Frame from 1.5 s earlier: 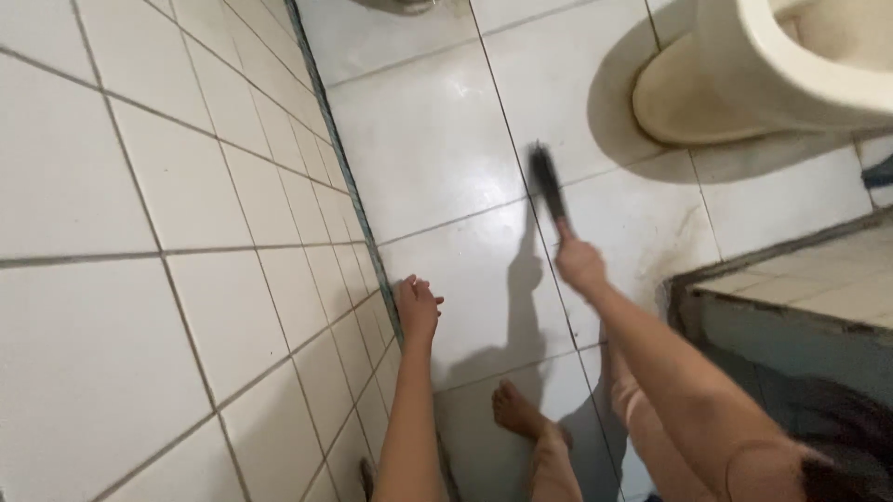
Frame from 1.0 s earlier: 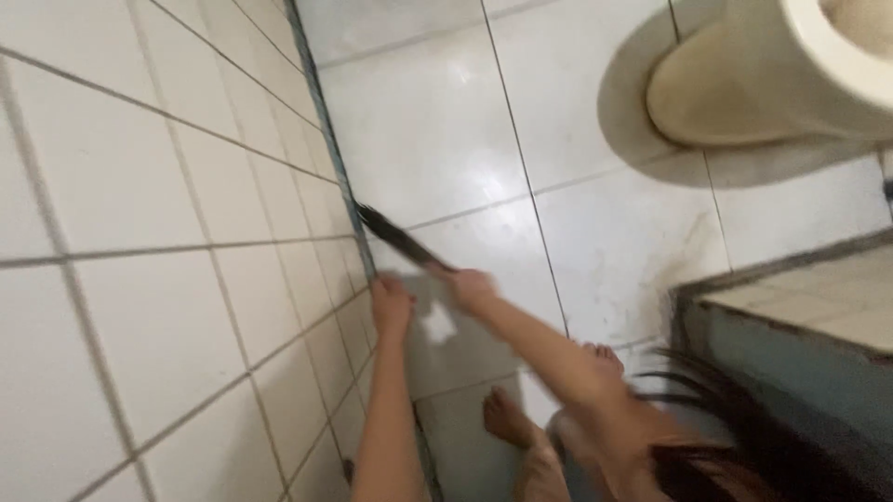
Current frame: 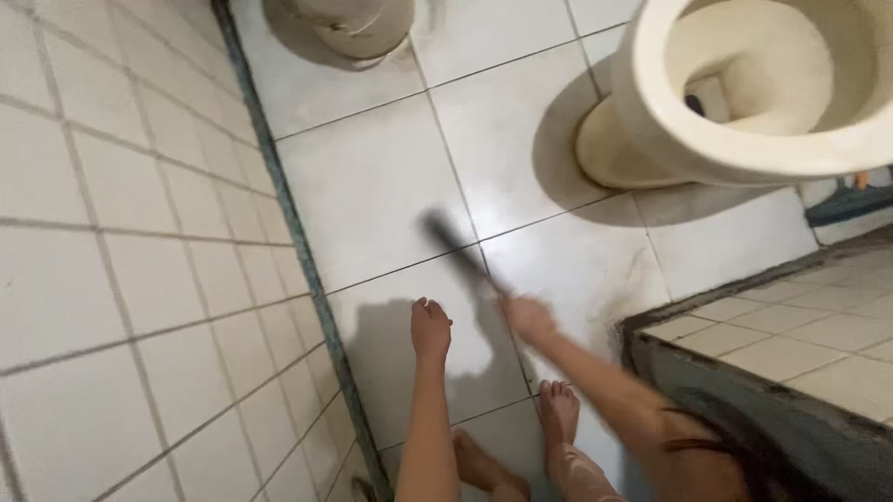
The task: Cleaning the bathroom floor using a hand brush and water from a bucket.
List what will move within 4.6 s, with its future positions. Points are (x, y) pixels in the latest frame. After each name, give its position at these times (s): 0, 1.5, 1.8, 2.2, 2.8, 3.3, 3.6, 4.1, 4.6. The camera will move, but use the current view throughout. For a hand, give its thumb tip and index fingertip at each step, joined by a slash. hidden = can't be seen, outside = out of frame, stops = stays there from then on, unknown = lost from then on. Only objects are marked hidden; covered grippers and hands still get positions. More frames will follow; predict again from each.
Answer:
dark stick hand brush: (470, 264) (482, 183) (500, 147) (354, 170) (400, 133) (467, 118) (440, 156) (487, 85) (513, 18)
left hand: (432, 301)/(424, 299) (448, 210)/(434, 204) (414, 188)/(402, 179) (359, 172)/(349, 168) (373, 155)/(364, 153) (432, 125)/(422, 121) (444, 117)/(431, 115) (445, 83)/(433, 85) (444, 47)/(438, 55)
right hand: (512, 303)/(512, 296) (509, 213)/(504, 202) (499, 187)/(504, 185) (392, 198)/(391, 193) (428, 166)/(422, 153) (485, 156)/(483, 151) (472, 191)/(473, 187) (498, 122)/(498, 118) (500, 52)/(505, 49)

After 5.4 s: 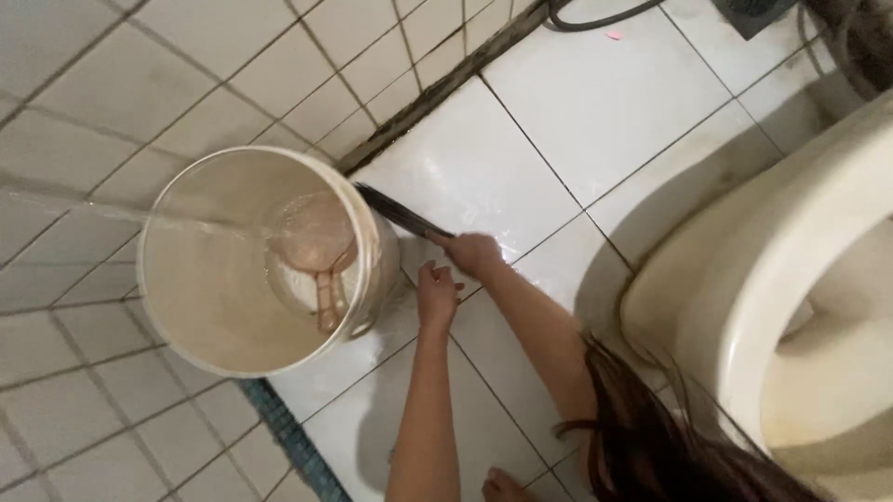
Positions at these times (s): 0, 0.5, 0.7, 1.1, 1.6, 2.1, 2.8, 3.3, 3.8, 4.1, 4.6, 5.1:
dark stick hand brush: (416, 224) (466, 144) (430, 205) (537, 154) (557, 167) (557, 228) (487, 343) (531, 346) (312, 496) (245, 463) (185, 412) (176, 400)
translucent orange water dipper: (315, 240) (315, 240) (315, 240) (315, 240) (315, 240) (315, 240) (315, 240) (315, 240) (315, 240) (315, 240) (308, 244) (322, 257)
left hand: (441, 265)/(432, 258) (433, 225)/(427, 223) (429, 224)/(413, 222) (448, 216)/(434, 210) (455, 233)/(444, 226) (460, 263)/(449, 257) (436, 369)/(424, 359) (415, 450)/(404, 435) outside/(283, 493) (244, 487)/(223, 463) (196, 398)/(195, 406) (186, 385)/(185, 391)
right hand: (453, 251)/(429, 225) (490, 203)/(485, 169) (469, 238)/(465, 225) (543, 198)/(545, 198) (560, 232)/(558, 220) (549, 284)/(553, 262) (551, 373)/(552, 360) (539, 387)/(532, 351) (315, 481)/(324, 499) (253, 421)/(271, 428) (283, 322)/(287, 316) (305, 339)/(307, 289)

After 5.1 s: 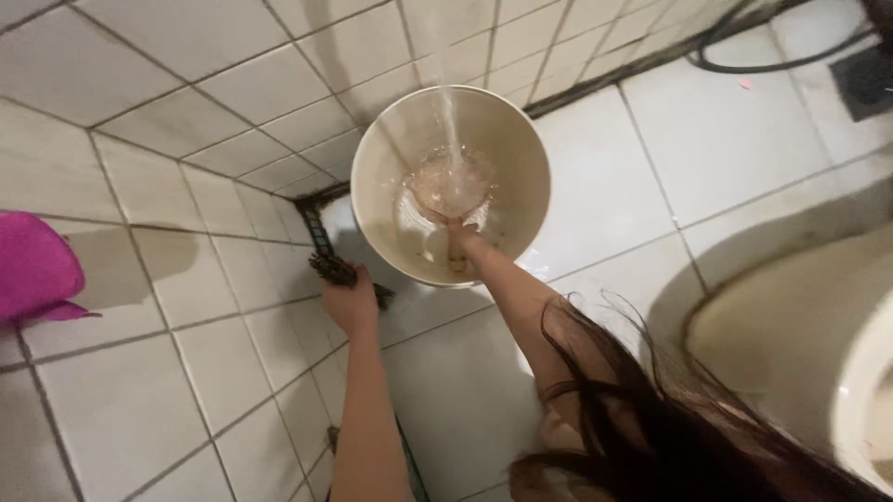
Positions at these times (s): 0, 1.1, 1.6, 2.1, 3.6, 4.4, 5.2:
dark stick hand brush: (347, 276) (352, 296) (304, 288) (330, 317) (369, 295) (334, 285) (340, 327)
translucent orange water dipper: (451, 188) (388, 187) (301, 194) (335, 223) (418, 165) (444, 205) (336, 201)
left hand: (361, 265)/(355, 270) (367, 284)/(358, 291) (316, 266)/(314, 297) (347, 298)/(340, 316) (385, 291)/(368, 290) (296, 261)/(323, 280) (280, 265)/(302, 276)
right hand: (448, 257)/(455, 213) (433, 234)/(445, 220) (368, 262)/(378, 245) (388, 298)/(415, 286) (445, 221)/(454, 206) (449, 219)/(458, 224) (385, 269)/(399, 264)

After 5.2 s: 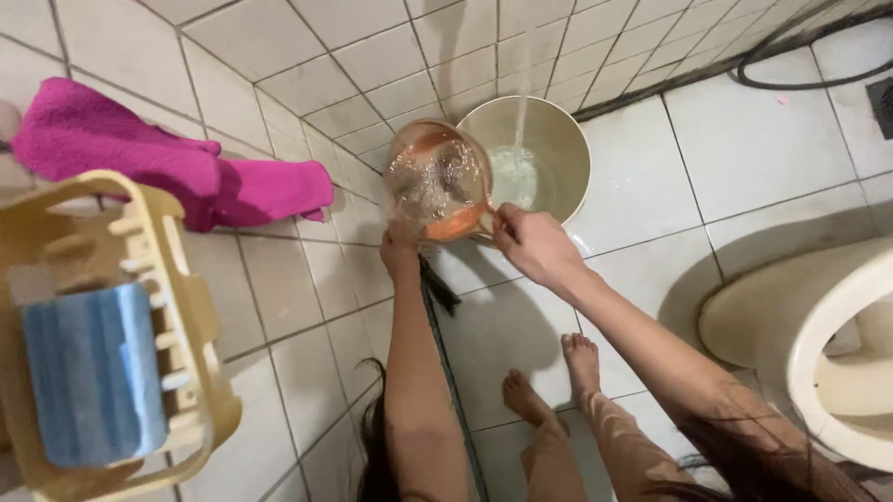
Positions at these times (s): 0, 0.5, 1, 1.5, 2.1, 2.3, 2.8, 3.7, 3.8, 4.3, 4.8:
dark stick hand brush: (426, 273) (415, 297) (455, 302) (497, 300) (515, 312) (512, 317) (520, 404) outside outside outside outside
translucent orange water dipper: (438, 181) (420, 207) (447, 222) (483, 229) (533, 210) (516, 219) (516, 219) (516, 219) (516, 219) (516, 219) hidden
left hand: (393, 220)/(405, 231) (392, 249)/(406, 262) (453, 264)/(448, 268) (499, 284)/(493, 286) (522, 302)/(517, 301) (519, 309)/(516, 309) (538, 432)/(534, 428) outside outside outside outside
right hand: (496, 230)/(502, 230) (491, 272)/(503, 261) (560, 304)/(571, 297) (630, 323)/(630, 311) (583, 242)/(572, 236) (578, 260)/(566, 261) (518, 363)/(507, 384) outside outside outside outside

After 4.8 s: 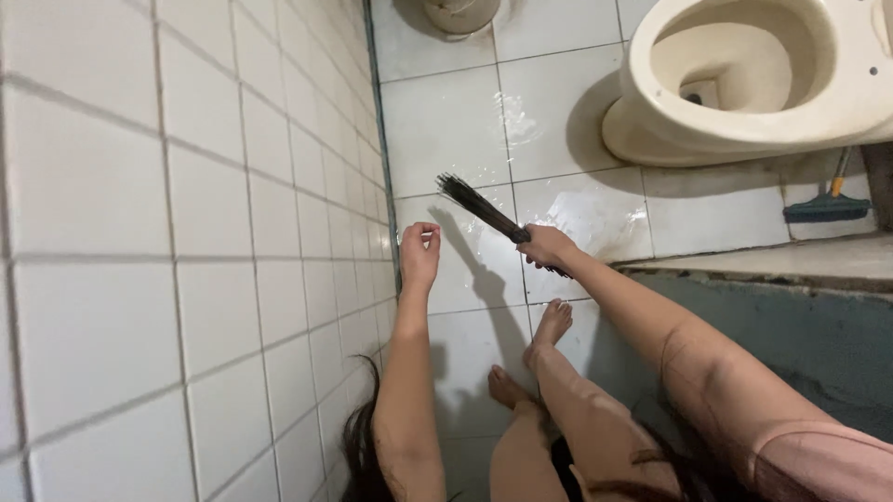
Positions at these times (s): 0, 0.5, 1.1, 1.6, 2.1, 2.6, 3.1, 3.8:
dark stick hand brush: (501, 223) (497, 275) (530, 328) (511, 364) (521, 413) outside outside (469, 398)
left hand: (436, 229)/(434, 227) (429, 295)/(425, 296) (488, 385)/(486, 384) (468, 446)/(468, 443) outside outside outside (472, 447)/(474, 446)
right hand: (519, 247)/(524, 244) (528, 290)/(530, 279) (567, 335)/(558, 318) (551, 367)/(539, 348) (559, 415)/(549, 393) outside/(534, 496) (521, 496)/(506, 492) (501, 375)/(484, 382)

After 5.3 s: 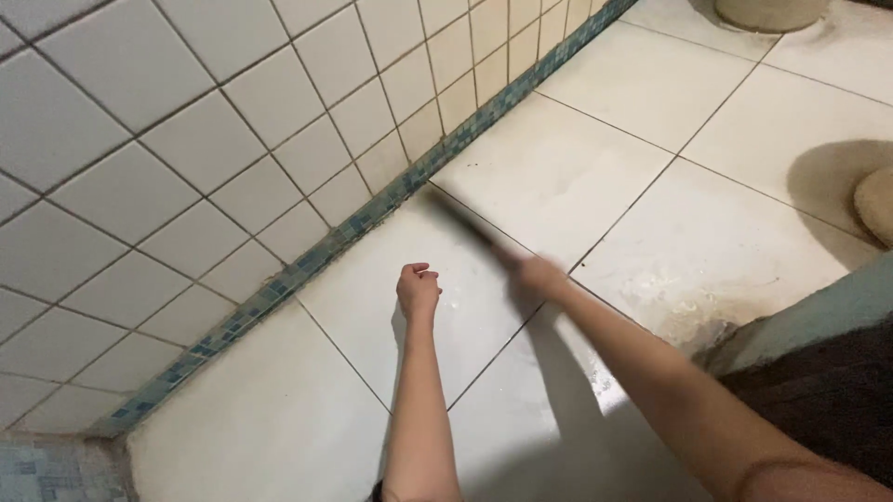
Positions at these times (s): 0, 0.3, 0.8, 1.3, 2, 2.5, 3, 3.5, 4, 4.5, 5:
dark stick hand brush: (484, 236) (445, 261) (439, 264) (451, 256) (471, 245) (461, 214) (238, 383) (442, 276) (243, 435) (251, 415) (408, 305)
left hand: (425, 274)/(426, 267) (426, 271)/(425, 265) (427, 275)/(419, 269) (420, 274)/(408, 268) (381, 305)/(367, 298) (349, 319)/(336, 310) (244, 363)/(229, 359) (288, 349)/(265, 348) (223, 411)/(197, 418) (253, 402)/(219, 409) (274, 388)/(248, 396)
right hand: (513, 288)/(499, 249) (484, 276)/(473, 258) (484, 278)/(471, 260) (510, 237)/(507, 214) (487, 286)/(485, 257) (485, 264)/(473, 233) (293, 400)/(266, 382) (438, 312)/(438, 289) (302, 447)/(305, 434) (304, 424)/(300, 411) (433, 340)/(423, 314)

